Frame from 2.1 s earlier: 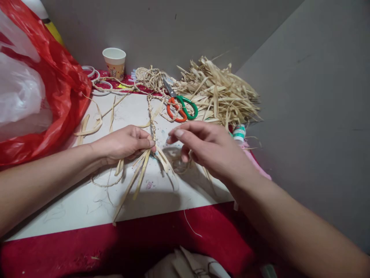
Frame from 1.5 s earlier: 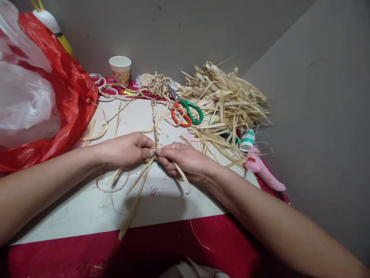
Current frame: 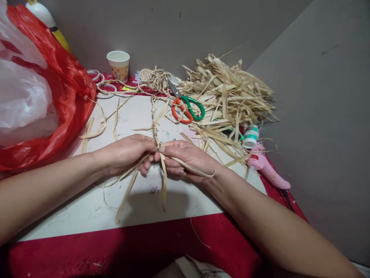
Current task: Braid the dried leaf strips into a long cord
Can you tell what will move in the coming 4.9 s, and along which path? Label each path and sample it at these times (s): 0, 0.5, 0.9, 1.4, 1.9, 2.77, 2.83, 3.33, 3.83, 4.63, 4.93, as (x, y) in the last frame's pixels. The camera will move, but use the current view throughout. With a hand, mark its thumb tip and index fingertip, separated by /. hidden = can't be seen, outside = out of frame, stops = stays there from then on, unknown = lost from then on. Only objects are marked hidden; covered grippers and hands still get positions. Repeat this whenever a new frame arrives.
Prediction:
left hand: (159, 152)/(159, 158) (160, 151)/(159, 163) (158, 153)/(151, 160) (159, 154)/(150, 161) (161, 155)/(155, 160) (161, 155)/(157, 164) (161, 156)/(156, 165) (155, 171)/(153, 171) (166, 187)/(152, 195) (159, 153)/(157, 164) (162, 154)/(158, 164)
right hand: (157, 151)/(159, 160) (156, 154)/(158, 164) (161, 156)/(174, 165) (155, 163)/(162, 178) (161, 177)/(175, 192) (157, 151)/(174, 160) (158, 153)/(173, 161) (159, 156)/(167, 166) (156, 154)/(160, 163) (156, 153)/(157, 164) (157, 157)/(160, 164)

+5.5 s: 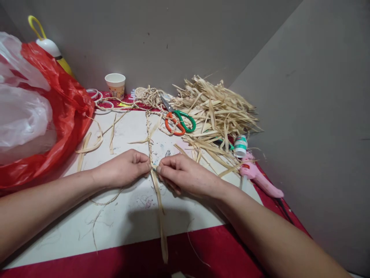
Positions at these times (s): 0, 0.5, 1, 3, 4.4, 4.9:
left hand: (155, 169)/(147, 178) (154, 170)/(145, 181) (154, 170)/(145, 175) (154, 183)/(148, 191) (154, 172)/(142, 178) (150, 173)/(143, 182)
right hand: (159, 172)/(163, 180) (154, 177)/(161, 191) (159, 169)/(171, 187) (150, 168)/(152, 178) (160, 173)/(171, 182) (158, 178)/(169, 190)

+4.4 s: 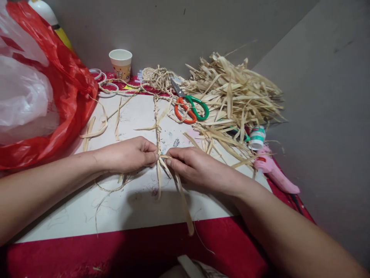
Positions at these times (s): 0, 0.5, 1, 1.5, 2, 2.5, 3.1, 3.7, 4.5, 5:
left hand: (162, 160)/(149, 166) (158, 160)/(150, 169) (164, 160)/(153, 170) (165, 163)/(158, 168) (167, 161)/(161, 168) (162, 161)/(151, 170) (154, 170)/(149, 173) unknown
right hand: (168, 162)/(179, 171) (166, 166)/(178, 179) (162, 176)/(164, 188) (165, 215)/(187, 231) (161, 155)/(169, 174) (162, 162)/(174, 173) (159, 158)/(169, 176) (160, 158)/(165, 169) (160, 163)/(159, 174) (161, 166)/(164, 175)

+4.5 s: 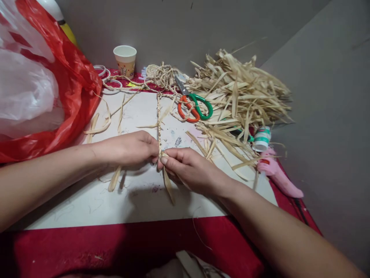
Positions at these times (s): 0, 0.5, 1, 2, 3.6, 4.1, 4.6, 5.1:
left hand: (163, 156)/(161, 170) (160, 162)/(154, 170) (161, 161)/(155, 173) (167, 164)/(163, 172) (149, 184)/(152, 185) (162, 157)/(162, 157) unknown
right hand: (161, 160)/(160, 171) (163, 163)/(165, 172) (157, 168)/(162, 183) (160, 157)/(167, 177) (155, 164)/(174, 180) (159, 162)/(160, 174) (157, 167)/(165, 178) (157, 170)/(159, 179)

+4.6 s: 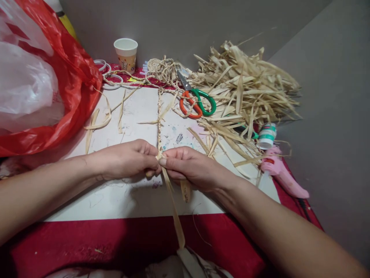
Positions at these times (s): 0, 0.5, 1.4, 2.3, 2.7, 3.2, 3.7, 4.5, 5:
right hand: (157, 162)/(165, 174) (157, 166)/(159, 175) (160, 169)/(165, 179) (161, 163)/(166, 151) (163, 164)/(168, 172) (166, 162)/(170, 174) (163, 162)/(179, 173) (160, 162)/(171, 171) (159, 169)/(170, 175)

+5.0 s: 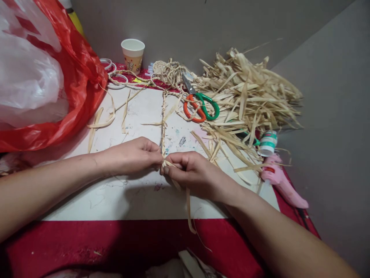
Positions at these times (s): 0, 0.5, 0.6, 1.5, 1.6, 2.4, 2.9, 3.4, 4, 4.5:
braided leaf cord: (164, 126) (163, 126) (163, 126) (166, 126) (167, 126) (166, 124) (167, 122) (169, 122) (161, 128) (155, 129)
left hand: (163, 162)/(155, 169) (165, 164)/(155, 169) (164, 164)/(154, 169) (168, 167)/(162, 168) (168, 167)/(163, 168) (165, 167)/(163, 166) (165, 164)/(162, 162) (167, 164)/(163, 162) (160, 173)/(157, 163) (158, 175)/(154, 165)
right hand: (163, 171)/(174, 178) (166, 169)/(177, 179) (170, 169)/(181, 180) (171, 192)/(169, 197) (166, 207)/(171, 216) (243, 73)/(242, 87) (282, 80)/(274, 81) (277, 66)/(270, 59) (296, 131)/(293, 135) (219, 161)/(210, 150)

